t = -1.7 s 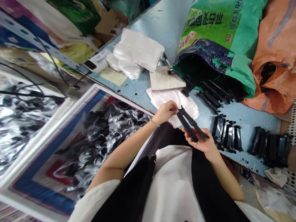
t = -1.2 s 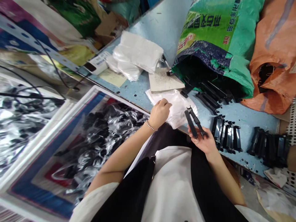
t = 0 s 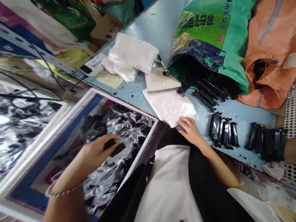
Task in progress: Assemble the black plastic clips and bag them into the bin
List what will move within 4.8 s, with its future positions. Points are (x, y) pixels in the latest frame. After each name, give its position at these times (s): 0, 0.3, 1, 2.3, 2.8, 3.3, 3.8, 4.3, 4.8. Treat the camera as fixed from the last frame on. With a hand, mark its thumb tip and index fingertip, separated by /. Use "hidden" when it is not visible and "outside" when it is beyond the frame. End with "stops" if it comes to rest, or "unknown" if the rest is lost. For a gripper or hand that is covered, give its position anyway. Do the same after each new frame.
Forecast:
black plastic clip pair: (115, 147) (114, 164) hidden hidden hidden hidden hidden hidden hidden
black plastic clip pair: (215, 128) (215, 128) (212, 129) (206, 126) (155, 145) hidden hidden hidden hidden
black plastic clip pair: (224, 132) (224, 132) (224, 132) (224, 132) (224, 132) (213, 128) (200, 122) (178, 112) (160, 132)
small clear plastic bag: (121, 148) (119, 159) hidden hidden hidden hidden hidden hidden hidden
small clear plastic bag: hidden hidden (187, 112) (201, 120) (157, 138) hidden hidden hidden hidden
small clear plastic bag: hidden hidden hidden hidden hidden hidden (172, 108) (174, 109) (161, 127)
left hand: (119, 146)/(121, 142) (123, 155)/(118, 159) (189, 117)/(187, 118) (192, 131)/(204, 125) (153, 149)/(157, 145) (137, 128)/(138, 130) (167, 105)/(164, 106) (170, 113)/(178, 110) (159, 143)/(160, 137)
right hand: (179, 130)/(176, 122) (186, 124)/(183, 119) (212, 124)/(204, 122) (202, 132)/(197, 135) (210, 138)/(207, 132) (212, 137)/(218, 130) (201, 132)/(199, 130) (182, 112)/(177, 117) (185, 152)/(176, 141)

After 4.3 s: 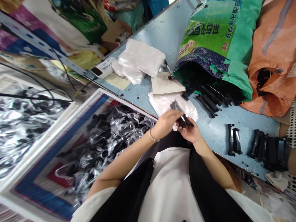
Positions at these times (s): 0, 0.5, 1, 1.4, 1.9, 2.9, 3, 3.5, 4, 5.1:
black plastic clip pair: (182, 117) (169, 139) (104, 151) hidden hidden hidden hidden hidden hidden hidden
black plastic clip pair: (234, 140) (234, 140) (233, 137) (211, 133) (183, 124) (180, 124) (178, 123) (113, 159) hidden hidden
black plastic clip pair: hidden hidden hidden hidden hidden hidden hidden (207, 107) (212, 106) (218, 121)
small clear plastic bag: (178, 113) (165, 131) (104, 149) hidden hidden hidden hidden hidden hidden hidden
small clear plastic bag: hidden hidden hidden (179, 114) (174, 118) (181, 121) (179, 121) (118, 156) hidden hidden
left hand: (174, 117)/(182, 114) (162, 146)/(163, 140) (117, 140)/(112, 147) (175, 117)/(175, 118) (171, 111)/(173, 110) (183, 144)/(180, 131) (184, 143)/(183, 127) (115, 167)/(114, 166) (145, 149)/(137, 154) (219, 120)/(213, 111)
right hand: (185, 116)/(180, 121) (188, 157)/(179, 145) (229, 146)/(238, 143) (209, 142)/(210, 138) (190, 127)/(182, 131) (180, 139)/(179, 133) (178, 141)/(178, 130) (208, 123)/(206, 118) (210, 114)/(214, 111) (210, 139)/(210, 137)

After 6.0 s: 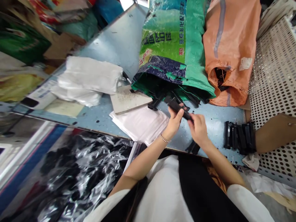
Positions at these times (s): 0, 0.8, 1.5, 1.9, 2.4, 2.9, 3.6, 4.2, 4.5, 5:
black plastic clip pair: (179, 109) (182, 133) (191, 130) (195, 129) (180, 131) (174, 127) (187, 138) stops
black plastic clip pair: hidden hidden hidden hidden hidden hidden (180, 120) (174, 126) (175, 130) (184, 138)
left hand: (180, 111)/(176, 102) (185, 127)/(181, 113) (179, 104)/(172, 94) (187, 138)/(187, 119) (182, 139)/(177, 114) (179, 124)/(177, 117) (182, 114)/(181, 111) (175, 113)/(177, 119) (175, 123)/(172, 117) (181, 118)/(174, 107)
right hand: (191, 122)/(190, 115) (184, 138)/(185, 127) (252, 136)/(258, 135) (191, 126)/(187, 121) (188, 117)/(187, 127) (177, 138)/(182, 139) (185, 129)/(185, 120) (174, 148)/(178, 140) (190, 105)/(189, 104) (191, 116)/(188, 115)

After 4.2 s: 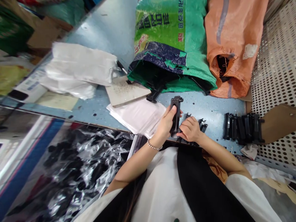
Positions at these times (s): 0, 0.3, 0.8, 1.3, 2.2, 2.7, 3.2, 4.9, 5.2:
black plastic clip pair: (175, 115) (176, 121) (188, 127) stops
black plastic clip pair: hidden hidden (182, 105) (177, 113) (179, 124) (178, 126) hidden (183, 119) (183, 119)
black plastic clip pair: hidden hidden hidden hidden hidden hidden (182, 115) (172, 121) (172, 118)
left hand: (175, 104)/(177, 110) (175, 115)/(172, 109) (182, 110)/(174, 98) (178, 108)/(176, 107) (179, 120)/(178, 110) (176, 118)/(177, 109) (183, 110)/(184, 105) unknown
right hand: (174, 139)/(179, 131) (190, 96)/(189, 96) (192, 108)/(188, 107) (186, 108)/(184, 111) (202, 83)/(203, 81) unknown

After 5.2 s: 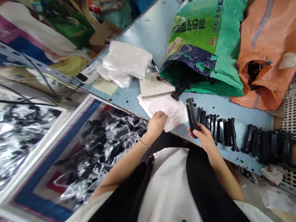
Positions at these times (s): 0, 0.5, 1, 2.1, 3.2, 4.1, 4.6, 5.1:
black plastic clip pair: (211, 126) (211, 126) (211, 126) (211, 126) (211, 126) (211, 126) (200, 123) (194, 124)
black plastic clip pair: (201, 119) (201, 119) (201, 119) (201, 119) (189, 114) (160, 132) hidden hidden
black plastic clip pair: (192, 117) (171, 124) (175, 124) (107, 114) hidden hidden hidden hidden
small clear plastic bag: (169, 115) (165, 115) (164, 117) (109, 117) hidden hidden hidden hidden
small clear plastic bag: hidden hidden hidden hidden (170, 115) (163, 127) hidden hidden
left hand: (167, 117)/(167, 119) (163, 114)/(159, 112) (156, 112)/(163, 109) (117, 113)/(110, 115) (162, 114)/(165, 113) (158, 136)/(164, 132) (131, 117)/(131, 118) (161, 109)/(161, 111)
right hand: (193, 130)/(193, 125) (183, 129)/(175, 136) (182, 128)/(173, 135) (189, 134)/(187, 130) (190, 125)/(188, 118) (177, 147)/(173, 134) (199, 125)/(200, 120) (194, 134)/(202, 125)

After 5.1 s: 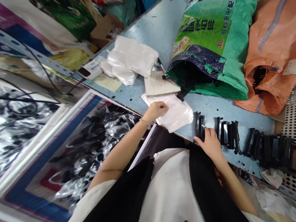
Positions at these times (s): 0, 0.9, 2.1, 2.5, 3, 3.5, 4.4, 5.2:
black plastic clip pair: (234, 136) (234, 136) (234, 136) (234, 136) (234, 136) (234, 136) (234, 136) (199, 126)
black plastic clip pair: (223, 133) (223, 133) (223, 133) (217, 128) (195, 128) (177, 125) (94, 122) hidden
black plastic clip pair: (200, 126) (175, 118) (113, 138) hidden hidden hidden hidden hidden
small clear plastic bag: (172, 113) (169, 114) (117, 133) hidden hidden hidden hidden hidden
small clear plastic bag: hidden hidden hidden hidden (173, 114) (171, 117) (88, 124) hidden
left hand: (166, 109)/(166, 111) (163, 109)/(171, 104) (121, 135)/(118, 131) (144, 116)/(143, 115) (169, 112)/(165, 110) (163, 114)/(171, 107) (116, 117)/(107, 118) (169, 111)/(166, 109)
right hand: (198, 135)/(206, 126) (179, 119)/(171, 122) (211, 133)/(213, 126) (212, 135)/(222, 127) (202, 134)/(194, 134) (188, 124)/(178, 129) (234, 138)/(240, 132) (203, 130)/(200, 124)

